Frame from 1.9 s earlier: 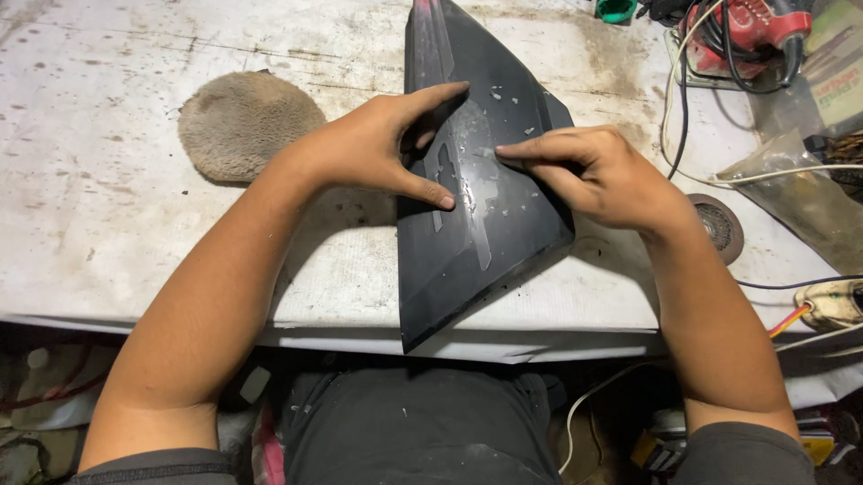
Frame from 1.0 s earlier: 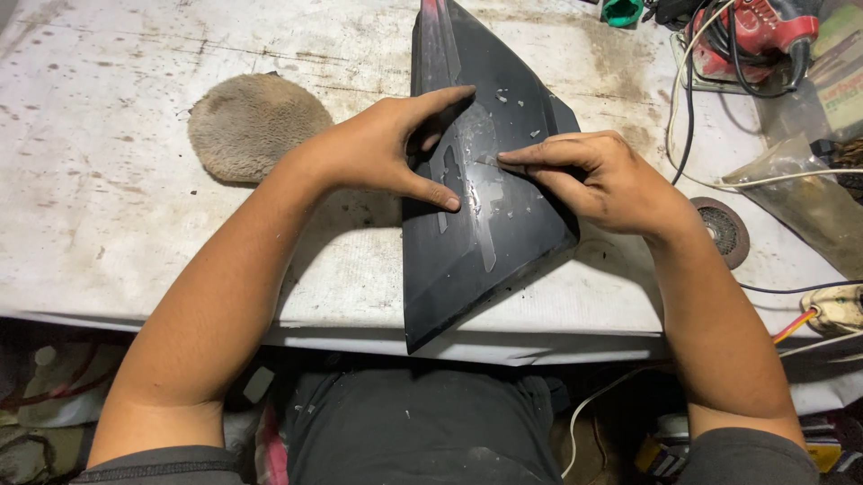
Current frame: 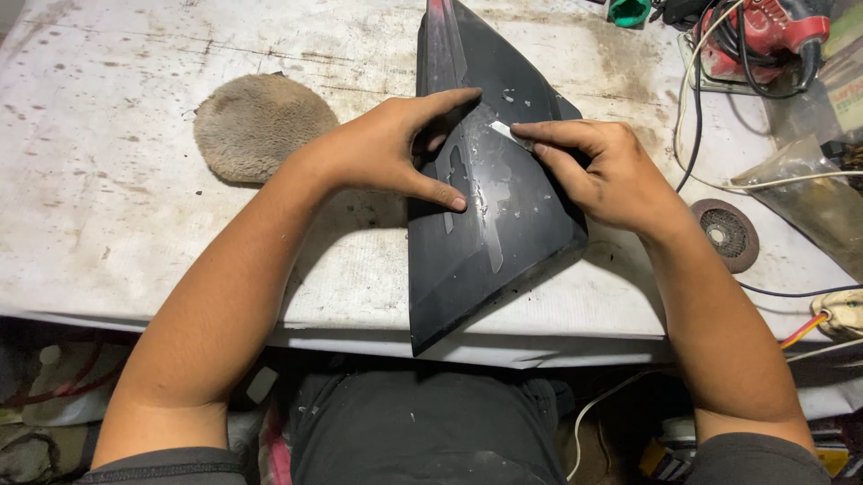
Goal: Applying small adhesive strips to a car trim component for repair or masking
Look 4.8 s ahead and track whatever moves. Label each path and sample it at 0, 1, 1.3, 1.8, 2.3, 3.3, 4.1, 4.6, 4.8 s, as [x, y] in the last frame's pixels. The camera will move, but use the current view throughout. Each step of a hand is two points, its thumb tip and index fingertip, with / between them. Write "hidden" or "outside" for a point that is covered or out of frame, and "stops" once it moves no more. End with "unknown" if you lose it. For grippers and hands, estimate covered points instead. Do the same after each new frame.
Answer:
small thin metal blade strip: [514, 136] [518, 181] [507, 147] [504, 169] [500, 186] [497, 179] [494, 199] [500, 163] [503, 150]
left hand: [461, 208]/[480, 91] [462, 209]/[480, 91] [460, 208]/[481, 91] [461, 209]/[480, 91] [461, 210]/[480, 90] [444, 202]/[441, 61] [445, 200]/[441, 62] [437, 196]/[431, 58] [444, 197]/[441, 60]
right hand: [539, 150]/[515, 132] [548, 187]/[513, 179] [537, 153]/[503, 139] [531, 170]/[500, 162] [521, 181]/[489, 185] [525, 185]/[491, 172] [535, 219]/[491, 197] [729, 451]/[663, 439] [670, 353]/[575, 346]

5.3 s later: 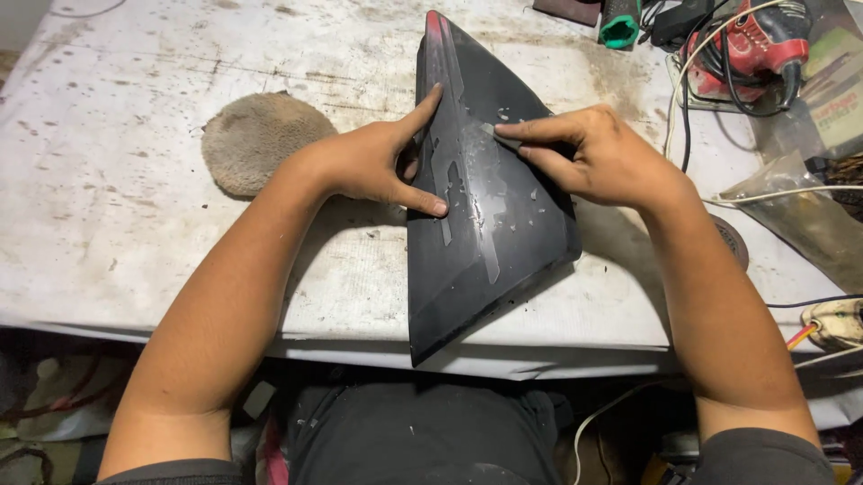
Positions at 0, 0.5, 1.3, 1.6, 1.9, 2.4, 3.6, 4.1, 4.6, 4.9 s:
small thin metal blade strip: [503, 137] [505, 155] [506, 144] [503, 161] [499, 164] [492, 172] [478, 188] [480, 168] [482, 206] [476, 189]
right hand: [523, 151]/[496, 131] [530, 171]/[498, 150] [532, 152]/[502, 137] [534, 166]/[500, 155] [531, 170]/[495, 159] [523, 180]/[488, 168] [508, 190]/[472, 187] [510, 174]/[478, 165] [511, 199]/[478, 200] [501, 190]/[472, 186]

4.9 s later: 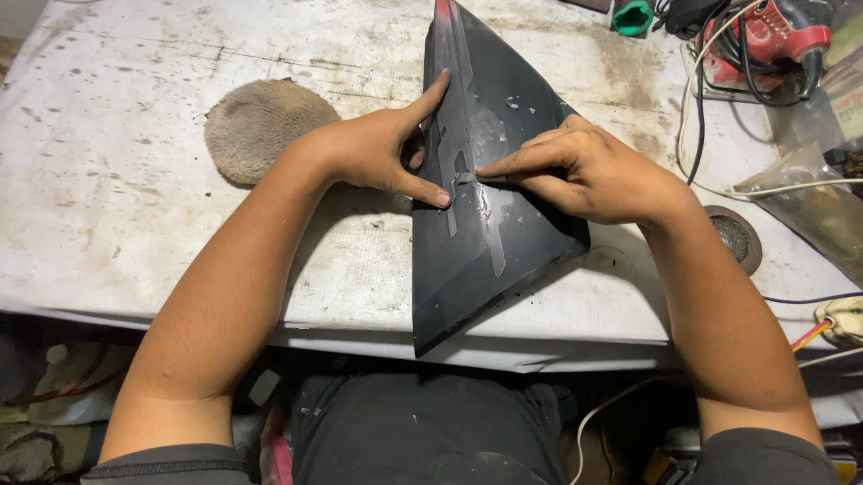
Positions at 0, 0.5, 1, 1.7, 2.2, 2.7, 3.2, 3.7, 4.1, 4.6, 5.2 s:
small thin metal blade strip: [483, 179] [501, 191] [505, 171] [508, 147] [516, 194] [505, 139] [514, 128] [514, 168] [514, 181] [516, 150] [514, 159]
right hand: [509, 180]/[479, 177] [534, 195]/[500, 187] [534, 182]/[503, 165] [536, 158]/[507, 141] [546, 196]/[514, 184] [532, 150]/[502, 137] [537, 138]/[512, 120] [543, 168]/[512, 155] [544, 189]/[510, 170] [540, 163]/[513, 138] [540, 170]/[513, 155]

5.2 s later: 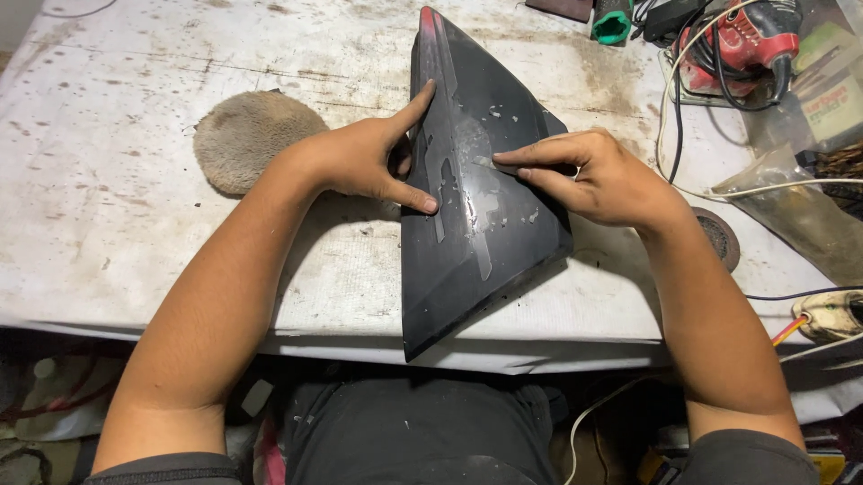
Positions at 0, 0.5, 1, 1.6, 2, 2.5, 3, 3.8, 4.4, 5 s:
small thin metal blade strip: [499, 166] [496, 165] [508, 194] [507, 204] [507, 197] [503, 195] [505, 190] [511, 211] [503, 200] [492, 189]
left hand: [433, 212]/[430, 78] [468, 176]/[484, 155] [478, 221]/[501, 175] [474, 235]/[502, 187] [472, 234]/[499, 181] [470, 232]/[496, 174] [472, 231]/[505, 164] [474, 233]/[500, 190] [475, 233]/[507, 129] [475, 234]/[507, 126]
right hand: [523, 175]/[498, 162] [519, 171]/[496, 159] [529, 212]/[503, 189] [522, 221]/[501, 199] [521, 208]/[505, 192] [517, 201]/[500, 183] [526, 210]/[508, 190] [529, 235]/[514, 214] [524, 221]/[508, 198] [510, 214]/[494, 191]

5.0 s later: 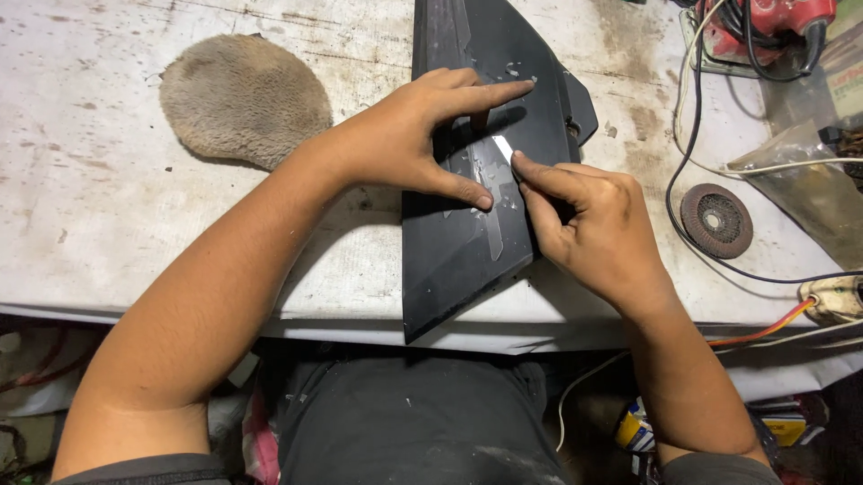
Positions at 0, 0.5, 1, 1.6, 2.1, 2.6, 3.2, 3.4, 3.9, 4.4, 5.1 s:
small thin metal blade strip: [510, 158] [494, 161] [496, 136] [512, 124] [506, 153] [507, 161] [511, 163] [512, 154] [513, 161] [509, 165] [504, 168]
left hand: [488, 207]/[531, 84] [489, 205]/[525, 116] [478, 139]/[472, 137] [487, 117]/[486, 118] [483, 137]/[499, 145] [483, 144]/[499, 156] [487, 145]/[502, 154] [489, 134]/[503, 140] [494, 147]/[509, 147] [489, 153]/[505, 154] [485, 153]/[500, 163]
right hand: [528, 186]/[512, 160] [514, 184]/[498, 158] [514, 132]/[493, 113] [544, 128]/[549, 127] [530, 156]/[513, 147] [536, 166]/[510, 156] [536, 165]/[515, 149] [538, 159]/[521, 145] [537, 168]/[530, 164] [532, 175]/[525, 172] [528, 176]/[519, 172]

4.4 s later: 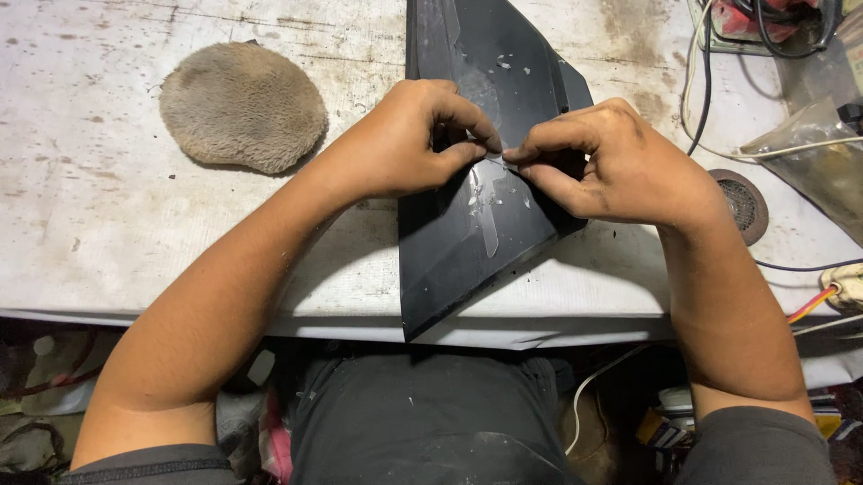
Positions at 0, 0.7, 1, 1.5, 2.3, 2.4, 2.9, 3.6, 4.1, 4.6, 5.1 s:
small thin metal blade strip: [502, 160] [496, 163] [493, 175] [514, 162] [509, 162] [508, 161] [522, 161] [506, 158] [510, 159] [504, 154] [500, 155]
left hand: [481, 148]/[498, 149] [476, 149]/[492, 159] [470, 162]/[487, 168] [501, 137]/[502, 130] [491, 129]/[505, 91] [489, 129]/[506, 89] [468, 95]/[485, 61] [467, 99]/[484, 48] [470, 102]/[481, 53] stops
right hand: [525, 169]/[518, 166] [520, 170]/[511, 167] [515, 186]/[498, 174] [532, 179]/[507, 151] [524, 197]/[510, 167] [524, 197]/[510, 170] [534, 193]/[520, 161] [516, 191]/[502, 162] [532, 186]/[514, 160] [525, 182]/[507, 156] [521, 182]/[496, 156]

